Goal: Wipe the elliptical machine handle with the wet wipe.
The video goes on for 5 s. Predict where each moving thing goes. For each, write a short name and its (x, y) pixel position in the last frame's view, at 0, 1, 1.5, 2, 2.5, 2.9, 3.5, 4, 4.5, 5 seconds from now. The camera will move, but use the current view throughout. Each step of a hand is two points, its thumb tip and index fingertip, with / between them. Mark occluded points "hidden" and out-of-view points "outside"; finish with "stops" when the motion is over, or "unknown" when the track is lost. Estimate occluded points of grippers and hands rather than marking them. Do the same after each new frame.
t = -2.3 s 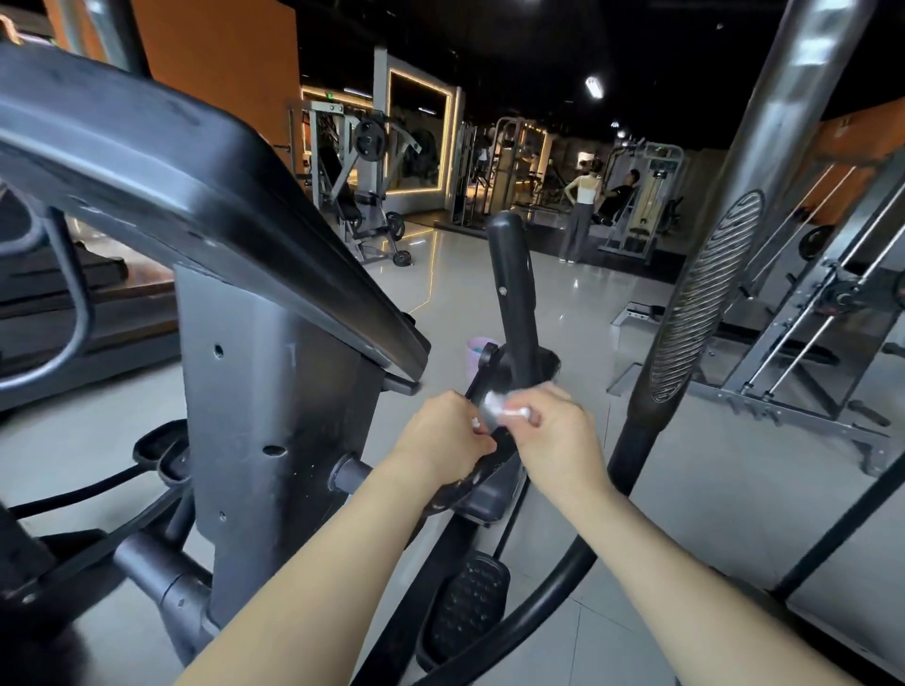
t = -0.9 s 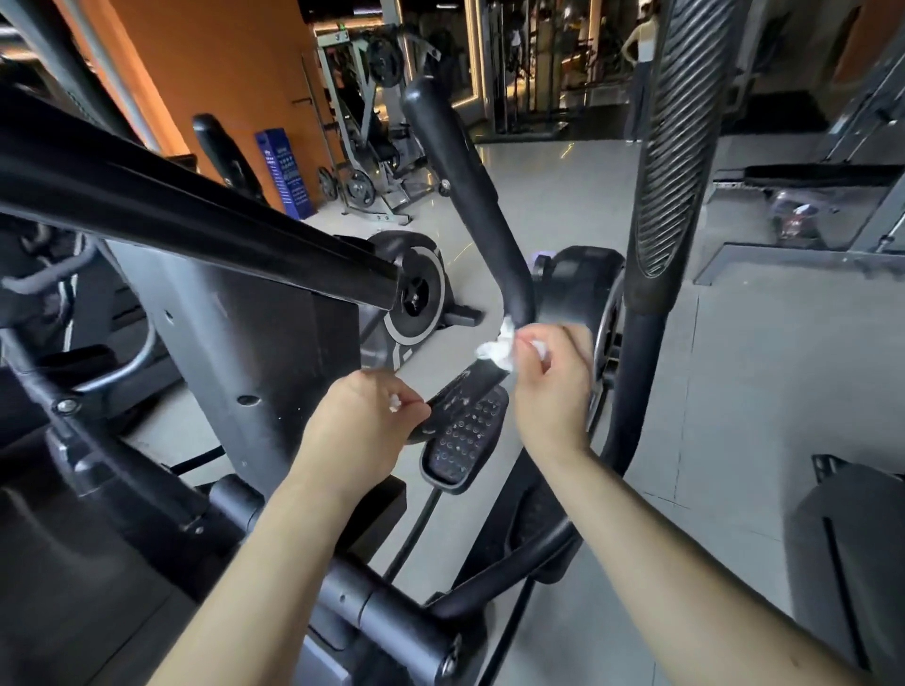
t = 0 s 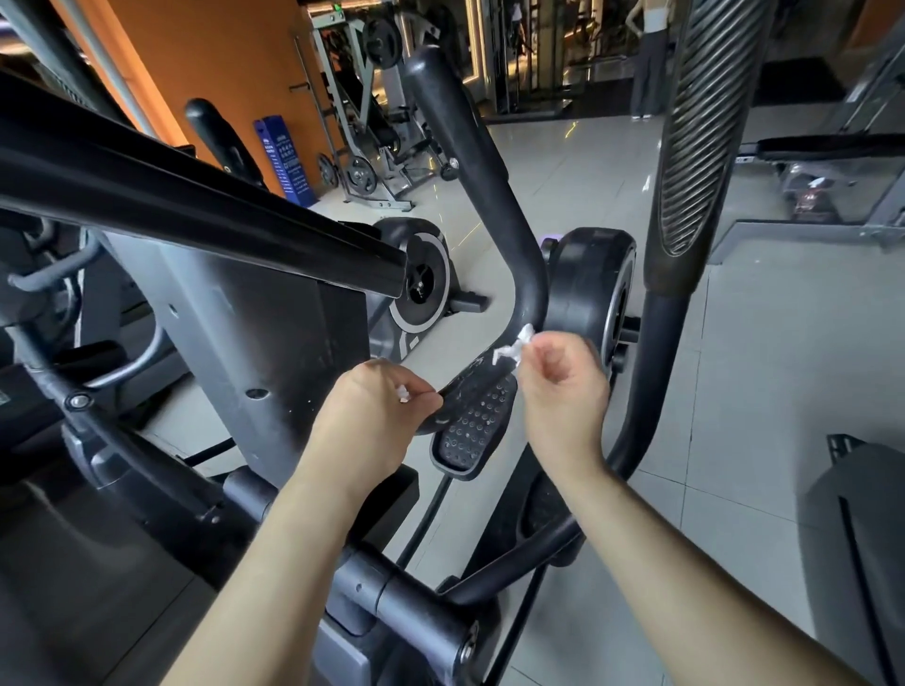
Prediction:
white wet wipe: (515, 347) (470, 349) (456, 347) (353, 388) (371, 398) (377, 403) (387, 412) (447, 419) (426, 417) (380, 404)
crumpled white wipe wrapper: (403, 393) (403, 401) (419, 378) (339, 423) (351, 429) (366, 441) (390, 460) (448, 473) (447, 461) (356, 439)
left hand: (432, 393)/(435, 403) (428, 395)/(433, 403) (461, 360)/(453, 358) (351, 396)/(351, 393) (356, 409)/(372, 414) (375, 409)/(393, 402) (386, 420)/(396, 427) (442, 430)/(449, 438) (439, 424)/(439, 423) (362, 409)/(364, 405)
right hand: (524, 353)/(524, 355) (490, 343)/(471, 343) (469, 352)/(466, 347) (514, 343)/(489, 337) (507, 359)/(483, 358) (504, 358)/(478, 357) (506, 364)/(485, 366) (506, 368)/(491, 375) stops

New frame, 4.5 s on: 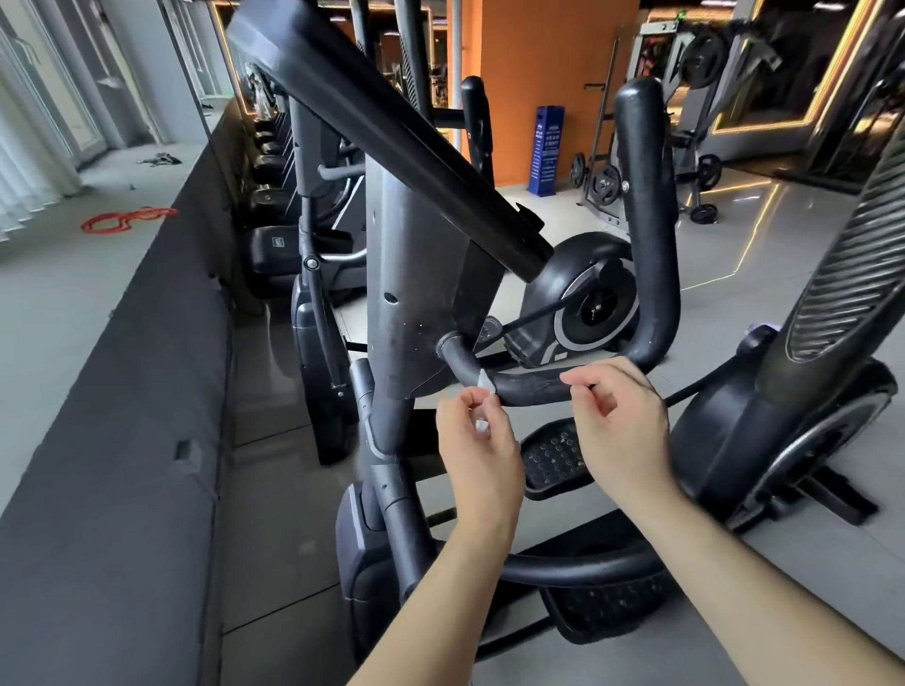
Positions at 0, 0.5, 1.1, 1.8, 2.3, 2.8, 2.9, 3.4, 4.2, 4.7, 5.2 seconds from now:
white wet wipe: (485, 382) (462, 355) (492, 377) (534, 409) (457, 374) (524, 401) (470, 389) (523, 411) (671, 361) (654, 356) (535, 439)
crumpled white wipe wrapper: (481, 424) (430, 368) (456, 377) (492, 391) (439, 370) (432, 367) (429, 366) (432, 369) (472, 381) (471, 383) (475, 397)
left hand: (491, 393)/(492, 393) (447, 349)/(451, 348) (505, 363)/(520, 361) (534, 384)/(550, 377) (454, 360)/(462, 347) (451, 359)/(459, 343) (450, 359)/(456, 342) (453, 363)/(458, 341) (493, 378)/(496, 370) (492, 381)/(494, 373) (496, 390)/(503, 381)
right hand: (584, 391)/(563, 384) (582, 391)/(561, 387) (587, 386)/(567, 378) (551, 383)/(546, 368) (470, 382)/(461, 376) (535, 416)/(517, 402) (483, 412)/(467, 407) (558, 420)/(529, 420) (652, 363)/(654, 347) (639, 349)/(637, 342) (539, 440)/(546, 434)

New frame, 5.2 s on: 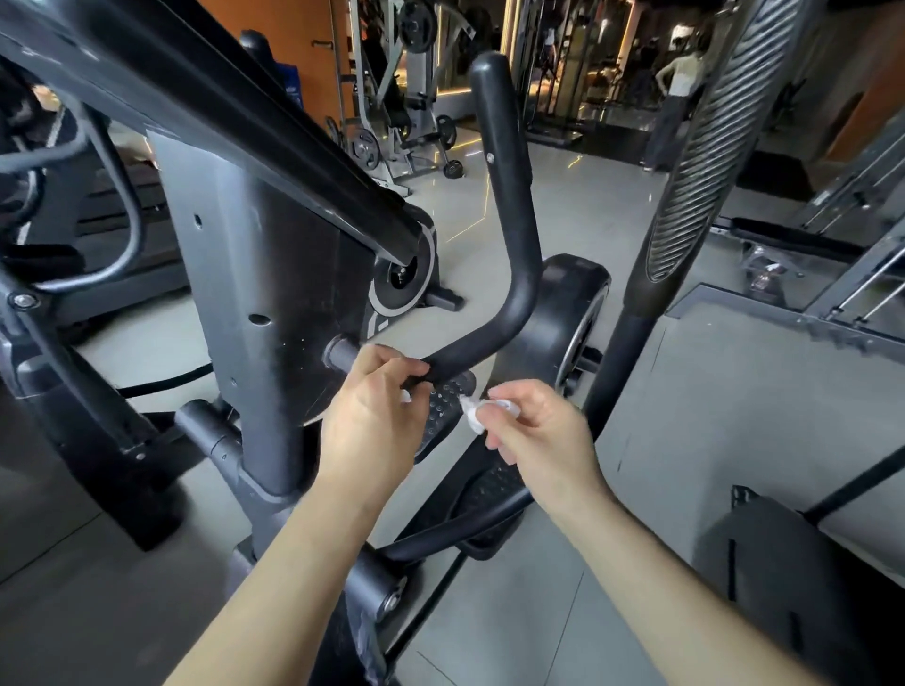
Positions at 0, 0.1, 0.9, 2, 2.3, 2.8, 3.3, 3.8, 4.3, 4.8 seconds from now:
white wet wipe: (481, 412) (513, 432) (719, 370) (510, 250) (476, 259) (520, 231) (491, 160) (508, 183) (506, 188) (519, 207)
crumpled white wipe wrapper: (404, 396) (453, 424) (694, 377) (522, 267) (505, 276) (585, 230) (579, 199) stops
left hand: (424, 381)/(425, 370) (482, 408)/(484, 398) (717, 365)/(721, 375) (524, 246)/(524, 255) (494, 257)/(493, 256) (552, 218)/(554, 211) (545, 176)/(537, 176) (539, 187)/(535, 181) stops
right hand: (485, 411)/(488, 403) (526, 426)/(539, 425) (717, 353)/(717, 356) (506, 255)/(508, 255) (466, 264)/(469, 268) (509, 220)/(507, 216) (484, 159)/(487, 145) (501, 187)/(508, 167) (494, 193)/(509, 166) (516, 218)/(523, 199)

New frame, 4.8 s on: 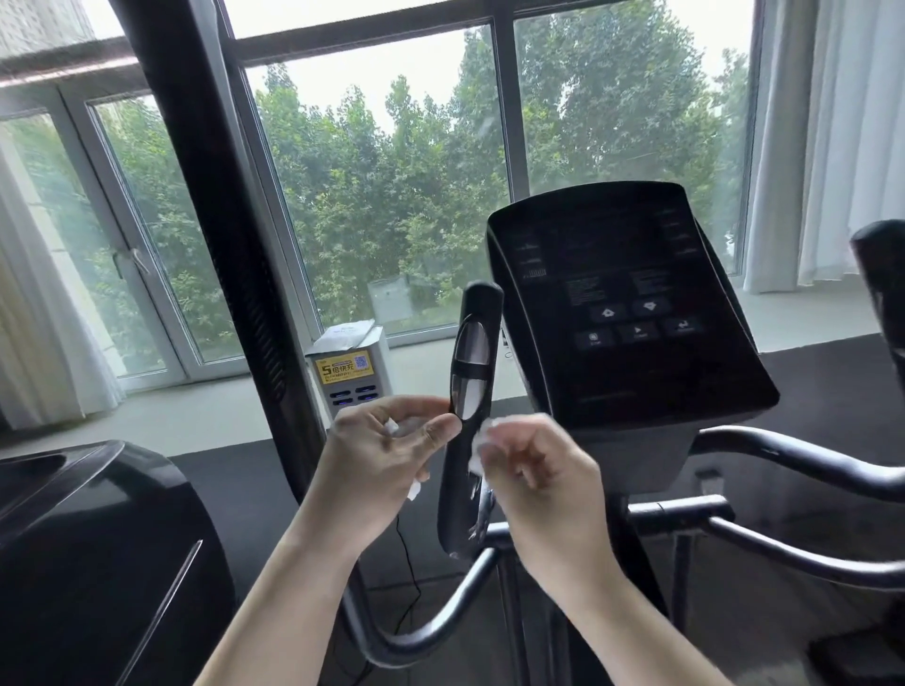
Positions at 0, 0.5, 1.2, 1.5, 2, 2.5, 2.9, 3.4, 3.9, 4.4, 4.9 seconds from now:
white wet wipe: (481, 450) (502, 343) (464, 468) (475, 456) (506, 475) (491, 470) (470, 443) (476, 432) (465, 524) (451, 523) (474, 523)
crumpled white wipe wrapper: (404, 444) (403, 446) (394, 492) (399, 493) (397, 494) (395, 494) (396, 492) (398, 493) (396, 493) (394, 500) (391, 525)
left hand: (456, 425)/(448, 406) (455, 424)/(450, 407) (435, 473)/(438, 462) (438, 483)/(439, 468) (440, 481)/(443, 469) (440, 483)/(443, 470) (440, 481)/(441, 469) (438, 481)/(441, 469) (438, 483)/(442, 470) (434, 489)/(438, 475) (438, 512)/(435, 499)
right hand: (480, 454)/(480, 449) (505, 342)/(499, 335) (465, 460)/(466, 454) (473, 455)/(481, 452) (520, 464)/(526, 475) (512, 472)/(493, 455) (475, 459)/(470, 449) (476, 451)/(479, 447) (489, 536)/(465, 541) (477, 529)/(454, 526) (496, 525)/(480, 529)

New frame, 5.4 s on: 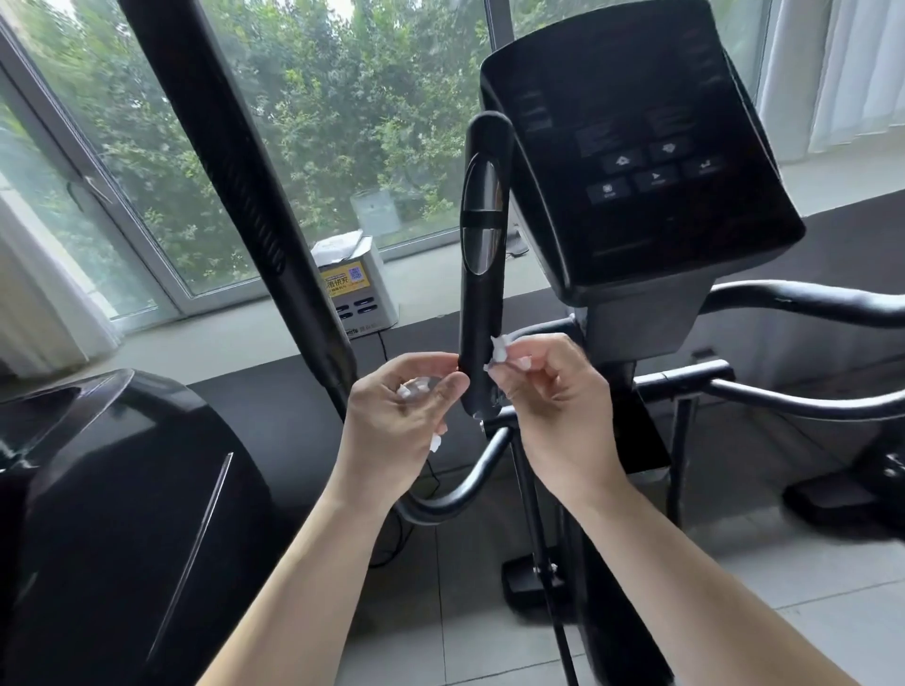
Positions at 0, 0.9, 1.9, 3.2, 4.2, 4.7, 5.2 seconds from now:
white wet wipe: (505, 354) (495, 425) (483, 446) (531, 403) (517, 373) (516, 358) (512, 359)
crumpled white wipe wrapper: (419, 395) (416, 392) (436, 467) (422, 406) stops
left hand: (463, 379)/(459, 365) (463, 378)/(457, 367) (476, 465)/(482, 461) (473, 389)/(463, 381) (487, 368)/(474, 375) stops
right hand: (495, 367)/(500, 360) (501, 427)/(493, 425) (485, 451)/(479, 440) (532, 414)/(526, 405) (512, 369)/(515, 371) (521, 351)/(515, 348) (510, 360)/(510, 356)

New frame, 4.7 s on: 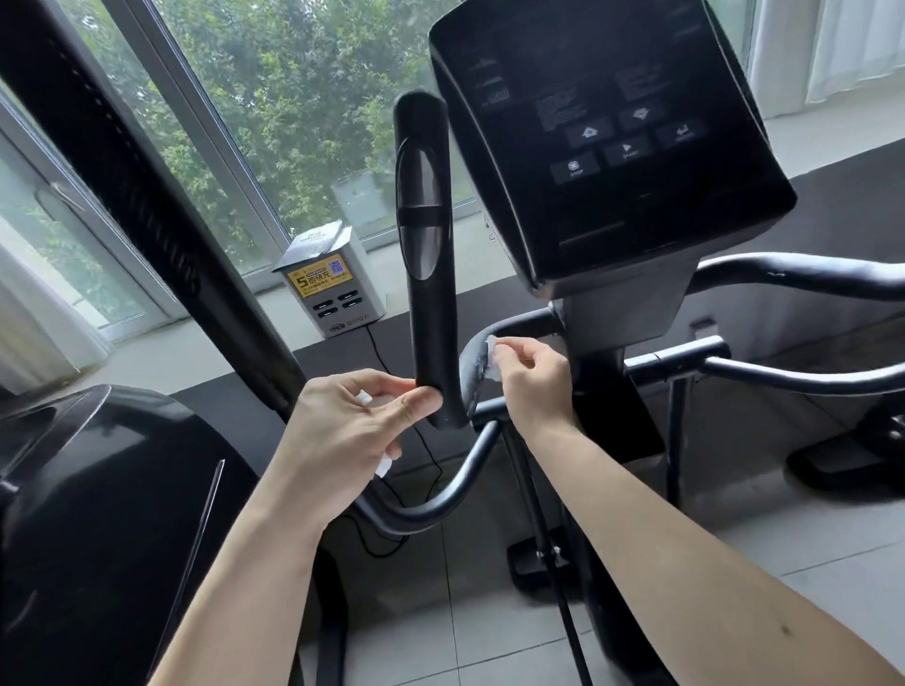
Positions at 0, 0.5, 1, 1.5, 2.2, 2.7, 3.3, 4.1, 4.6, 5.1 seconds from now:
white wet wipe: (492, 356) (487, 358) (496, 344) (487, 356) (491, 361) (490, 381) (489, 352) (477, 371) (492, 346) (479, 347)
right hand: (497, 349)/(490, 346) (485, 360)/(484, 356) (504, 339)/(498, 338) (491, 367)/(483, 360) (496, 373)/(491, 366) (488, 368)/(484, 371) (491, 342)/(491, 352) (506, 379)/(477, 372) (495, 335)/(492, 335) (486, 347)/(484, 342)

